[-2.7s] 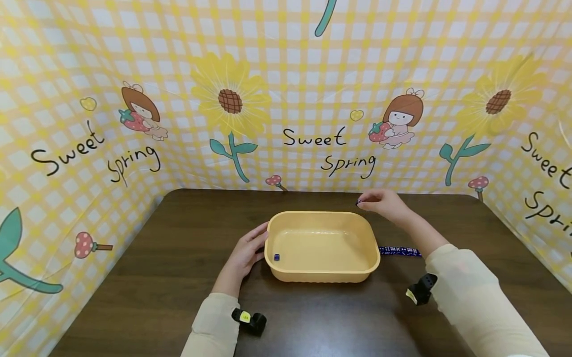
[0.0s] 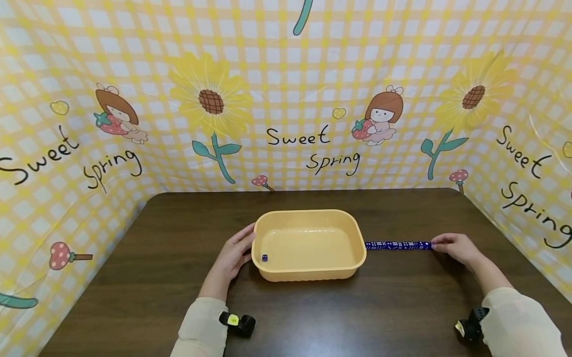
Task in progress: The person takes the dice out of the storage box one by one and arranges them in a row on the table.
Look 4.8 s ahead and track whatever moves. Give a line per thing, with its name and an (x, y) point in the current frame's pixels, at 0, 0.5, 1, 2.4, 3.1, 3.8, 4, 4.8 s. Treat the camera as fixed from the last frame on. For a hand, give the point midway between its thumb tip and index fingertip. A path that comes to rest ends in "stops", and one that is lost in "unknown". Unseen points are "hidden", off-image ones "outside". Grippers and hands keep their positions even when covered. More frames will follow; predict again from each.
right hand: (420, 244) (418, 243) (420, 238) (358, 196) (312, 197) (278, 214) (273, 220) (257, 244)

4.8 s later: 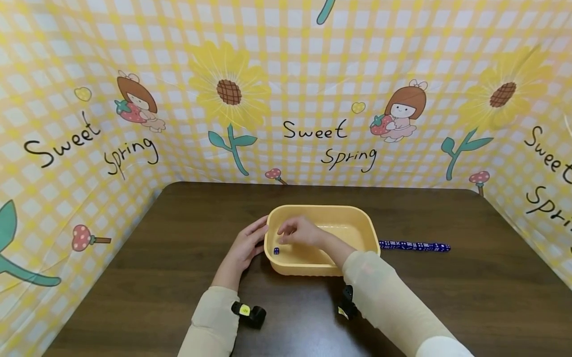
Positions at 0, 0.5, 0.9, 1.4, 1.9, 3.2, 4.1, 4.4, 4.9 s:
small blue die: (276, 251) (276, 251) (277, 251) (276, 250) (278, 246) (305, 214) (355, 194) (379, 190) (416, 193)
right hand: (270, 237) (268, 246) (268, 249) (268, 250) (269, 247) (294, 214) (346, 193) (369, 189) (405, 193)

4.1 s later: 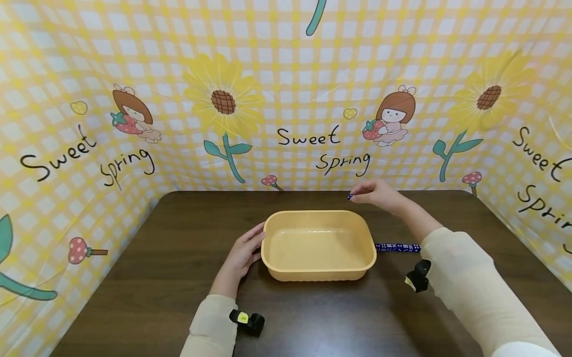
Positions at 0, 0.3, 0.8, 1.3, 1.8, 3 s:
small blue die: (349, 197) (373, 193) (409, 195) (434, 211) (444, 230) hidden
right hand: (341, 197) (363, 192) (399, 195) (425, 209) (433, 229) unknown

